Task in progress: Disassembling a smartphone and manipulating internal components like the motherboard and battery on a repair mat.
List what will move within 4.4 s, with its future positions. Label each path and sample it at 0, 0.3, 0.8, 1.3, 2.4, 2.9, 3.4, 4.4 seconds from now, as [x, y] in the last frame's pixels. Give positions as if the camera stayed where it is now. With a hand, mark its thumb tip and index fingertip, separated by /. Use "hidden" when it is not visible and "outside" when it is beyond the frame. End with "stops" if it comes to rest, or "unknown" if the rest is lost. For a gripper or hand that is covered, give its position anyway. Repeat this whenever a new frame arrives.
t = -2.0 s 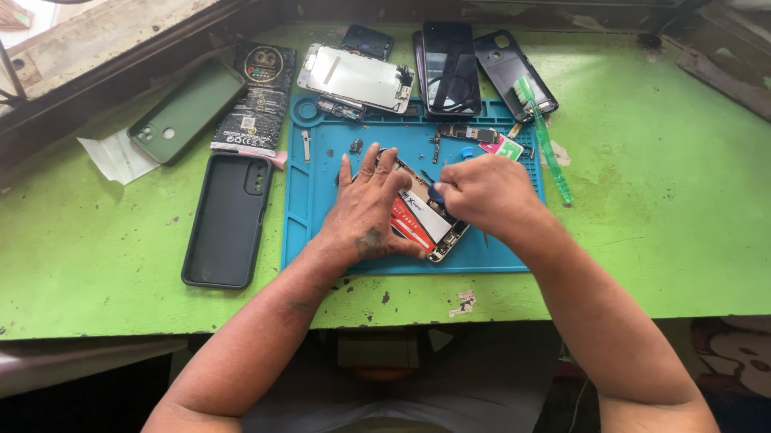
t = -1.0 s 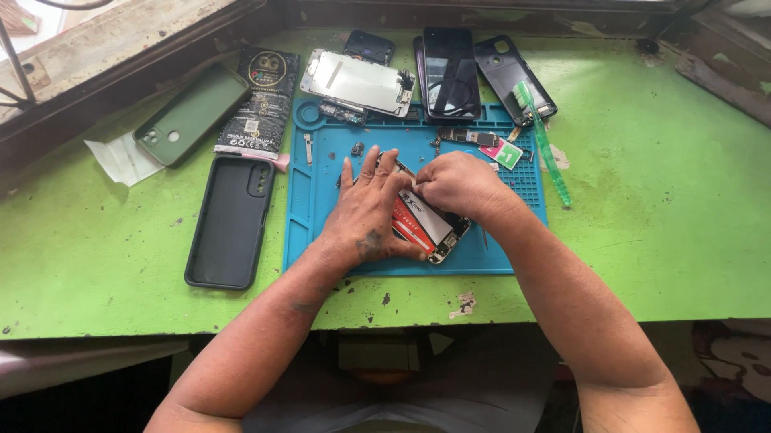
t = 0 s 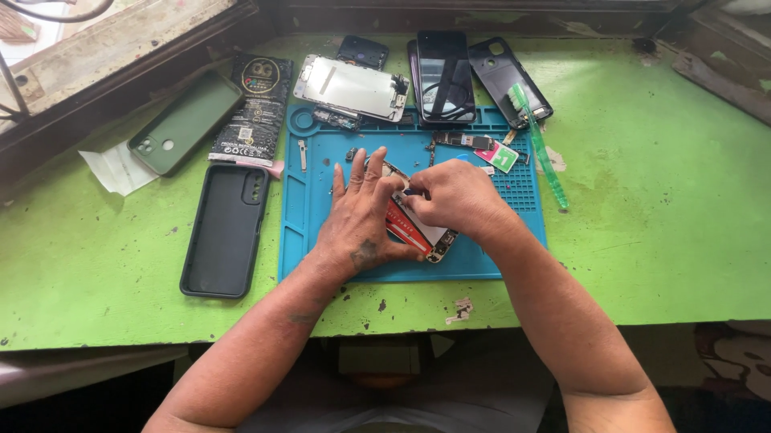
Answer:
red and white phone battery: [414, 220] [413, 221] [417, 199] [519, 207] [514, 208] stops
small round blue pry pick: hidden hidden hidden hidden hidden [547, 203] [462, 174] [447, 153]
left hand: [424, 260]/[403, 192] [425, 259]/[403, 187] [423, 245]/[375, 141] [415, 226]/[387, 141] [413, 223]/[384, 139] [411, 222]/[381, 139] [413, 220]/[382, 137] [409, 214]/[390, 145]
right hand: [417, 193]/[407, 190] [411, 198]/[411, 197] [423, 185]/[425, 194] [516, 205]/[521, 216] [538, 200]/[535, 219] [557, 196]/[547, 211] [471, 172]/[468, 173] [519, 149]/[509, 134]

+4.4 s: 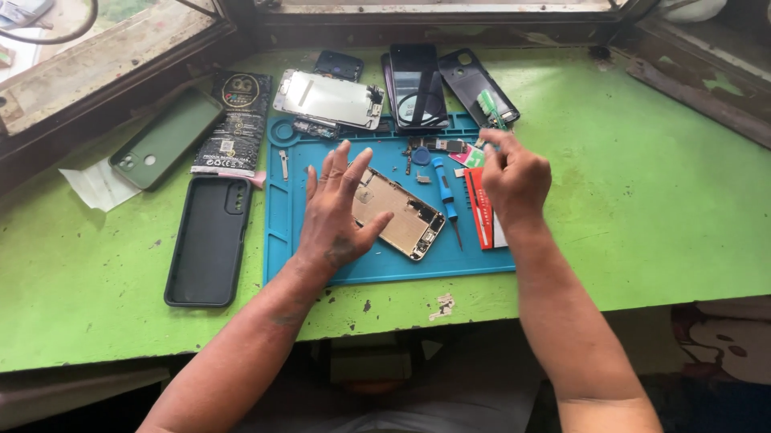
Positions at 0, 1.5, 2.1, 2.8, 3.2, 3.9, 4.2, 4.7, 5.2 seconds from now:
red and white phone battery: [487, 209] [487, 209] [487, 209] [487, 201] [489, 196] [477, 151] [436, 132] [439, 138] [445, 140]
left hand: [389, 216]/[367, 150] [480, 195]/[459, 202] [478, 199]/[461, 204] [475, 203]/[464, 203] [477, 203]/[465, 201] [448, 163]/[441, 141] [432, 149]/[430, 136] [436, 142]/[437, 147] [420, 145]/[429, 148]
right hand: [490, 150]/[480, 136] [491, 161]/[493, 170] [477, 188]/[480, 181] [483, 224]/[476, 189] [487, 220]/[468, 161] [484, 161]/[506, 112] [443, 140]/[447, 107] [441, 130]/[440, 152] [449, 124]/[444, 134]

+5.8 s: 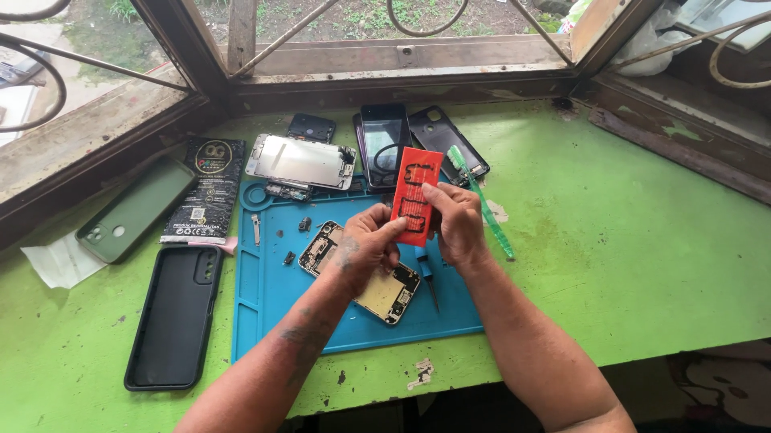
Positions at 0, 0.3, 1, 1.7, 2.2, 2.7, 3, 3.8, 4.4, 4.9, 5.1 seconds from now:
red and white phone battery: [416, 196] [423, 204] [405, 201] [397, 211] [398, 211] [399, 207] [396, 210] stops
left hand: [405, 217]/[406, 221] [406, 222]/[406, 227] [383, 200]/[377, 205] [372, 187]/[377, 189] [366, 187]/[376, 190] [381, 196]/[383, 203] [377, 196]/[376, 202] [363, 187]/[375, 204] stops
right hand: [416, 181]/[416, 196] [423, 189]/[423, 203] [428, 194]/[423, 213] [414, 206]/[420, 232] [415, 204]/[419, 231] [428, 198]/[418, 218] [424, 203]/[408, 219] [425, 200]/[410, 218] [439, 189]/[419, 211] [433, 195]/[417, 215] [435, 195]/[419, 211]

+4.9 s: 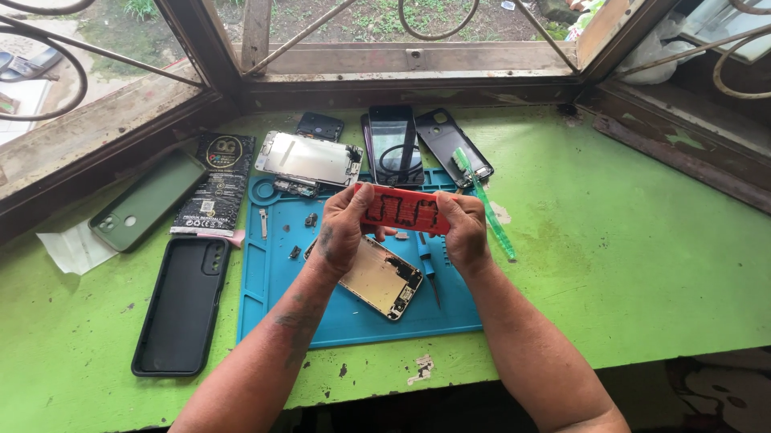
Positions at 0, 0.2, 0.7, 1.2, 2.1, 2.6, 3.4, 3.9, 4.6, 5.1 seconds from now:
red and white phone battery: [404, 208] [404, 210] [405, 198] [399, 195] [399, 197] [400, 199] [416, 190] [414, 191] [413, 195] [406, 200]
left hand: [369, 183]/[380, 200] [368, 185]/[380, 201] [387, 195]/[384, 204] [396, 204]/[392, 207] [401, 207]/[401, 219] [389, 198]/[395, 217] [365, 182]/[379, 196] [366, 183]/[379, 196] [361, 182]/[375, 196] [362, 180]/[370, 189]
right hand: [437, 194]/[421, 214] [440, 194]/[423, 210] [438, 198]/[419, 220] [416, 201]/[407, 226] [422, 203]/[408, 221] [424, 202]/[408, 217] [444, 193]/[424, 209] [443, 195]/[422, 210] [441, 196]/[421, 214] [429, 199]/[415, 218]

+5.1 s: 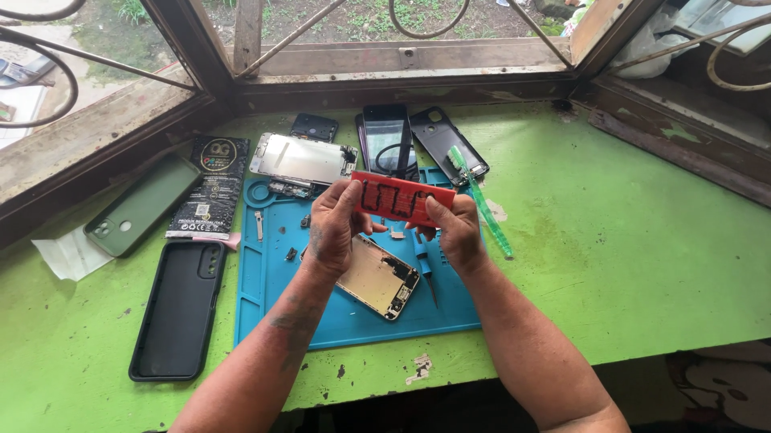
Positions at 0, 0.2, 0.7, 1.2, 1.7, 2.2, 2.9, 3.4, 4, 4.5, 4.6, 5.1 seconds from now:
red and white phone battery: [401, 200] [400, 203] [399, 206] [399, 208] [404, 205] [407, 203] [393, 190] [384, 192] [385, 192] [398, 189] [400, 188] [394, 190]
left hand: [357, 180]/[365, 189] [357, 181]/[366, 190] [355, 181]/[365, 194] [359, 183]/[367, 194] [363, 185]/[372, 196] [386, 198]/[388, 203] [360, 182]/[358, 170] [357, 183]/[347, 155] [372, 192]/[339, 156] [377, 196]/[361, 187] [379, 199]/[367, 192] [388, 206]/[376, 209]
right hand: [424, 198]/[411, 218] [419, 205]/[412, 222] [432, 194]/[417, 210] [433, 193]/[416, 210] [439, 188]/[422, 201] [445, 188]/[425, 197] [412, 206]/[401, 196] [405, 206]/[393, 187] [401, 201]/[394, 186] [413, 197]/[424, 159] [415, 196]/[432, 154] [423, 186]/[431, 155]

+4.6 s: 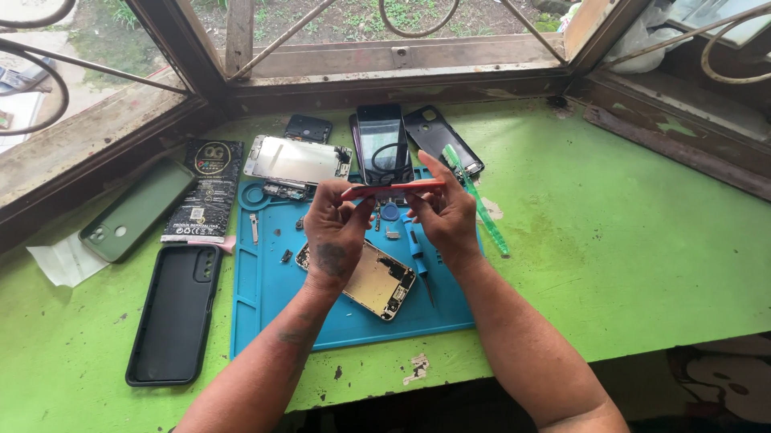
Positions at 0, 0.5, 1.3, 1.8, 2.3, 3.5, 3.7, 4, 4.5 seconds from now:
red and white phone battery: [393, 189] [387, 191] [377, 178] [378, 181] [368, 199] [378, 208] stops
left hand: [372, 200]/[359, 193] [381, 207]/[368, 210] [375, 214]/[380, 208] [345, 202]/[314, 158] [332, 189]/[319, 153] [334, 176]/[339, 194] [339, 179]/[342, 196] [339, 179]/[343, 196] [349, 179]/[352, 195]
right hand: [408, 196]/[424, 154] [416, 186]/[424, 155] [403, 211]/[390, 213] [411, 210]/[399, 211] [409, 215]/[397, 221] [403, 212]/[405, 221] [391, 224]/[402, 236] [391, 224]/[407, 241] [399, 217]/[391, 217]

